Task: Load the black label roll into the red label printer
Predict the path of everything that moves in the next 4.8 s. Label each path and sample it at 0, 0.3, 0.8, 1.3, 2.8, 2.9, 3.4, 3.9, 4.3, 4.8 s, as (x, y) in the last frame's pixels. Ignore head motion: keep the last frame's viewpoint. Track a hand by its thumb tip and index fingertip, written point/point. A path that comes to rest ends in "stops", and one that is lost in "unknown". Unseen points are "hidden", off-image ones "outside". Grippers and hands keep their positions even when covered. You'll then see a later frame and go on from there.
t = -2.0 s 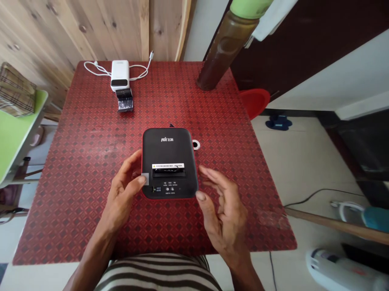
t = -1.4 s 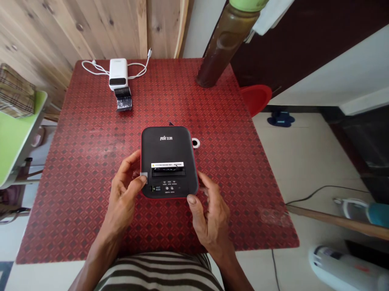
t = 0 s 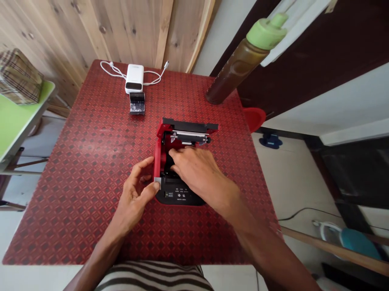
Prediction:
black label roll with white core: (171, 162) (173, 158) (229, 180) (204, 192) hidden hidden hidden hidden hidden hidden
black label roll with white core: (205, 155) (205, 155) (205, 155) (205, 155) (192, 169) (184, 164) (175, 155) (172, 158) (172, 159) (176, 158)
right hand: (176, 160)/(170, 161) (177, 160)/(172, 158) (218, 179)/(226, 182) (200, 198)/(197, 190) (192, 175)/(187, 167) (187, 167)/(180, 163) (186, 159)/(176, 159) (182, 159)/(170, 157) (176, 157)/(167, 160) (178, 178)/(165, 176)

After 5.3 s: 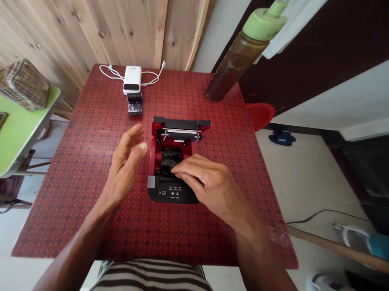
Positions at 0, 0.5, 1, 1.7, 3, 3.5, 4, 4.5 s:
black label roll with white core: (171, 158) hidden hidden hidden (169, 162) (167, 161) (196, 156) (204, 149)
left hand: (145, 143)/(145, 128) (163, 151)/(160, 141) (162, 167)/(155, 145) (153, 177)/(151, 156) stops
right hand: (176, 171)/(170, 177) (186, 191)/(173, 187) (183, 186)/(183, 174) (194, 195)/(202, 178) (182, 160)/(167, 161) (170, 156)/(165, 157) (195, 160)/(193, 153) (200, 152)/(203, 148)

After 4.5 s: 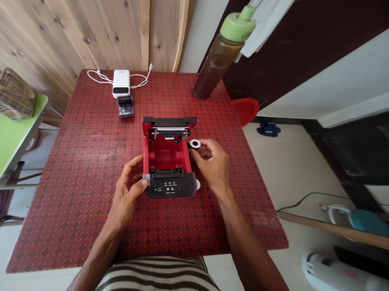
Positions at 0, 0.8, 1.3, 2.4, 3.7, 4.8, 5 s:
black label roll with white core: (198, 184) (198, 184) (197, 184) (164, 160) stops
black label roll with white core: (194, 145) (191, 155) (192, 151) stops
right hand: (191, 149)/(194, 144) (193, 162)/(182, 146) (193, 192)/(195, 179) (170, 160)/(164, 165) (163, 173)/(164, 184) (167, 168)/(171, 180) (167, 168)/(175, 180)

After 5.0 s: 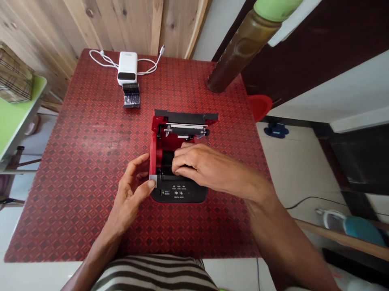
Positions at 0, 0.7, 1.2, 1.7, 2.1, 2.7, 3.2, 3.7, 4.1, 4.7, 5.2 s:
black label roll with white core: (170, 160) (172, 159) (174, 161) hidden hidden hidden hidden (174, 162) (169, 158) (185, 162) (206, 192)
left hand: (155, 177)/(152, 156) (154, 178)/(151, 156) (145, 113)/(152, 110) (163, 158)/(154, 136) (162, 163)/(158, 142) (152, 174)/(150, 153) (157, 171)/(153, 151) (153, 172)/(151, 152) (154, 174)/(153, 154) (155, 174)/(152, 154) (150, 172)/(150, 154)
right hand: (175, 168)/(184, 182) (180, 164)/(182, 178) (196, 177)/(183, 182) (199, 186)/(182, 185) (193, 181)/(182, 180) (206, 194)/(209, 176) (204, 196)/(208, 179) (214, 187)/(212, 173) (171, 157)/(165, 160) (185, 163)/(182, 164) (207, 193)/(208, 188)

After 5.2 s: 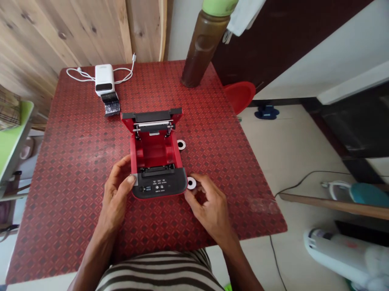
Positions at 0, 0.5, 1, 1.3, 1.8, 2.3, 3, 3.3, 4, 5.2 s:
black label roll with white core: (181, 145) (181, 145) (182, 145) (200, 139) (206, 162) (154, 161) (150, 156) (150, 155) (149, 155) (154, 157)
left hand: (133, 173)/(134, 156) (133, 173)/(134, 156) (133, 173)/(134, 157) (133, 173)/(133, 156) (134, 174)/(135, 157) (137, 173)/(137, 158) (137, 172)/(137, 157) (136, 172)/(137, 157) (136, 173)/(136, 158) (117, 106)/(136, 117)
right hand: (193, 184)/(193, 179) (193, 191)/(188, 174) (179, 152)/(177, 144) (191, 147)/(192, 139) (190, 174)/(196, 155) (163, 164)/(155, 160) (164, 159)/(155, 164) (161, 152)/(155, 158) (160, 167)/(152, 174) (179, 180)/(167, 180)

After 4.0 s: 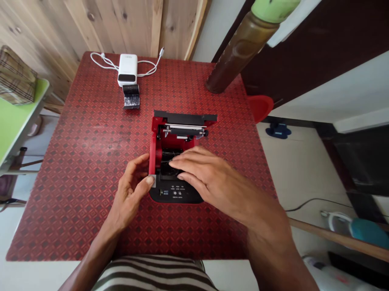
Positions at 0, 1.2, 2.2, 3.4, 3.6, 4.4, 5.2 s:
left hand: (155, 173)/(152, 157) (152, 100)/(164, 114) (162, 162)/(157, 143) (157, 173)/(153, 152) (156, 173)/(153, 153) (155, 173)/(153, 154) (148, 173)/(152, 154)
right hand: (180, 171)/(169, 177) (199, 189)/(189, 188) (194, 190)/(186, 181) (200, 198)/(209, 177) (200, 198)/(210, 177) (195, 163)/(177, 160) (175, 158)/(170, 159)

